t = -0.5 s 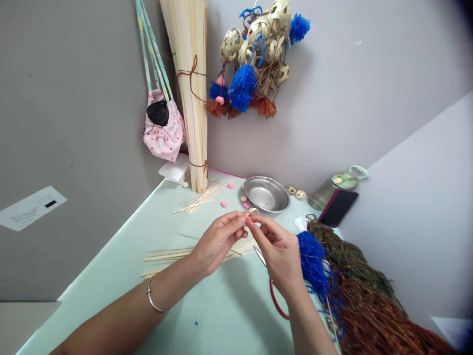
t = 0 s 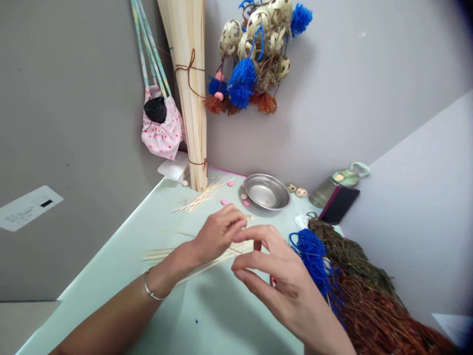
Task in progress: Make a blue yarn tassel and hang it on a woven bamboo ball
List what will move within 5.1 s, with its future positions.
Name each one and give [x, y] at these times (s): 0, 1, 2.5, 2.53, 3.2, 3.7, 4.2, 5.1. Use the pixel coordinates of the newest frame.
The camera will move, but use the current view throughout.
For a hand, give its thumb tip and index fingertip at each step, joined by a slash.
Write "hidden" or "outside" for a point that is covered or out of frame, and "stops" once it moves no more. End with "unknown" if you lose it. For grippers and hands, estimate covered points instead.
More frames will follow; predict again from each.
small bamboo ring: [249, 219] [246, 218] [255, 291] [261, 306] [243, 214] [249, 221] [246, 216] [241, 208]
left hand: [245, 223]/[245, 234] [241, 210]/[244, 222] [254, 285]/[249, 299] [256, 287]/[251, 302] [239, 209]/[240, 222] [244, 217]/[243, 226] [242, 232]/[243, 242] [227, 207]/[230, 219]
right hand: [240, 272]/[234, 279] [251, 229]/[242, 215] [276, 236]/[274, 249] [275, 230]/[274, 241] [245, 228]/[242, 211] [244, 241]/[237, 244] [242, 279]/[238, 295] [333, 318]/[340, 324]

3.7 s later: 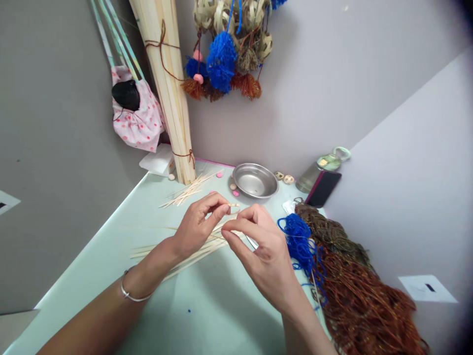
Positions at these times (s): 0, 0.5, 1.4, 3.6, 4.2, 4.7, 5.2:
small bamboo ring: [234, 209] [230, 205] [223, 196] [162, 169] [170, 168] [174, 170] [178, 174]
loose blue yarn bundle: [299, 241] [299, 241] [299, 241] [299, 241] [291, 236] [305, 238] [372, 245]
short bamboo stick: [316, 288] [316, 288] [314, 284] [248, 214] hidden hidden hidden
left hand: [229, 205]/[229, 215] [229, 221]/[231, 231] [209, 196]/[212, 208] [143, 170]/[151, 185] [153, 168]/[157, 183] [157, 170]/[162, 185] [161, 173]/[164, 190]
right hand: [228, 229]/[221, 233] [222, 268]/[219, 283] [316, 291]/[322, 295] [276, 237]/[267, 228] [295, 244]/[288, 230] unknown

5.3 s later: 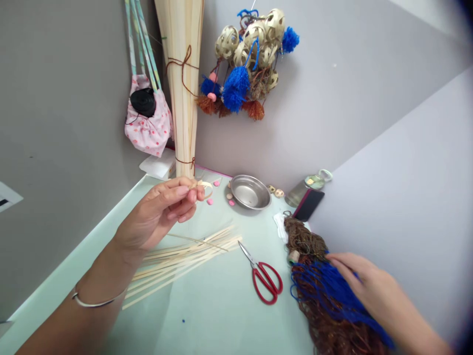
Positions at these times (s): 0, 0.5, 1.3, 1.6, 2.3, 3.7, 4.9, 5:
small bamboo ring: [205, 189] [212, 197] [233, 203] [233, 202] [230, 209] [230, 213] [235, 215] [234, 213]
left hand: [191, 187]/[192, 203] [197, 195]/[199, 212] [224, 201]/[229, 211] [226, 201]/[226, 216] [226, 204]/[225, 217] [227, 205]/[225, 219] [228, 209]/[232, 219] [227, 207]/[231, 217]
right hand: [334, 262]/[326, 261] [304, 254]/[309, 262] [243, 212]/[239, 201] [233, 216]/[224, 205] [239, 223]/[238, 236] [233, 215]/[227, 211] [244, 219]/[239, 210] [242, 218]/[237, 208]

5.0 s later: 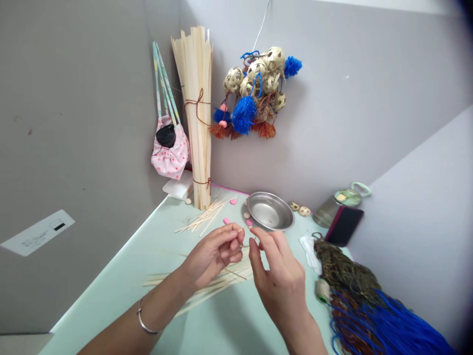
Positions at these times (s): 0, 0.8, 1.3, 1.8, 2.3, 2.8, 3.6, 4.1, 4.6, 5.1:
small bamboo ring: [245, 238] [244, 235] [249, 240] [245, 238] [268, 350] [243, 235] [266, 345] [246, 240] [247, 239] [262, 318]
thin pale binding strand: [255, 241] [257, 244] [258, 246] [253, 245] [249, 244] [245, 243] hidden hidden hidden hidden
left hand: [238, 231]/[242, 242] [240, 240]/[241, 250] [238, 232]/[239, 245] [240, 231]/[241, 245] [260, 309]/[254, 327] [237, 228]/[236, 242] [254, 314]/[252, 328] [242, 233]/[241, 248] [241, 233]/[240, 247] [258, 300]/[254, 311]
right hand: [255, 244]/[249, 232] [230, 302]/[227, 320] [268, 243]/[261, 234] [249, 244]/[243, 245] [272, 255]/[274, 275] [249, 249]/[244, 236] [266, 264]/[269, 289] [252, 249]/[245, 238] [247, 246]/[241, 240] [271, 255]/[268, 275]

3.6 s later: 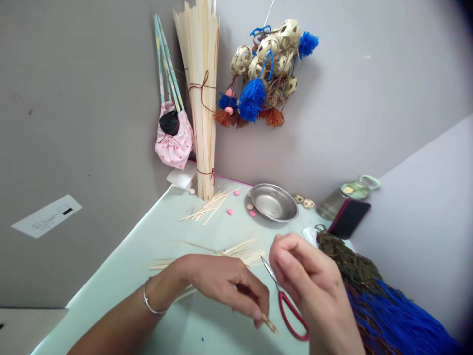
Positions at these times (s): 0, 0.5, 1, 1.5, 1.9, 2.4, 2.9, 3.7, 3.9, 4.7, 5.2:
small bamboo ring: [271, 325] [252, 228] [253, 228] [267, 301] [257, 236] [247, 227] [248, 226] [249, 224] [247, 227] [254, 235] [249, 225]
thin pale binding strand: hidden hidden hidden hidden [261, 235] [262, 262] [264, 294] hidden hidden [261, 241] hidden
left hand: [259, 298]/[257, 310] [248, 222]/[247, 236] [247, 221]/[246, 234] [264, 284]/[259, 294] [251, 227]/[249, 240] [244, 219]/[243, 233] [258, 254]/[255, 263] [244, 220]/[243, 233] [243, 219]/[243, 233] [247, 224]/[246, 237] [243, 218]/[241, 233]
right hand: [274, 251]/[276, 274] [258, 237]/[251, 226] [253, 234]/[247, 229] [278, 242]/[275, 262] [266, 242]/[259, 236] [252, 236]/[245, 235] [263, 252]/[259, 270] [254, 233]/[249, 220] [253, 237]/[245, 238] [265, 246]/[256, 237] [254, 237]/[246, 223]

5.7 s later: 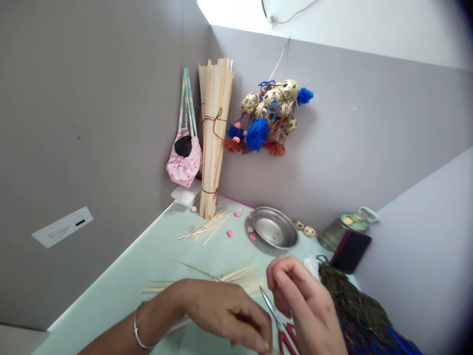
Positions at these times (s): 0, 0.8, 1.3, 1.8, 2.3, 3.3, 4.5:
small bamboo ring: [272, 350] [255, 254] [248, 253] [244, 242] [249, 251] [262, 337] [251, 254]
left hand: [266, 311]/[259, 326] [249, 248]/[246, 263] [243, 240]/[244, 253] [241, 238]/[241, 251] [241, 239]/[243, 250] [255, 315]/[253, 330] [247, 247]/[243, 261]
right hand: [273, 277]/[270, 300] [257, 262]/[252, 261] [257, 274]/[252, 276] [246, 275]/[240, 272] [270, 260]/[264, 244] [288, 259]/[283, 277] [258, 269]/[251, 269]

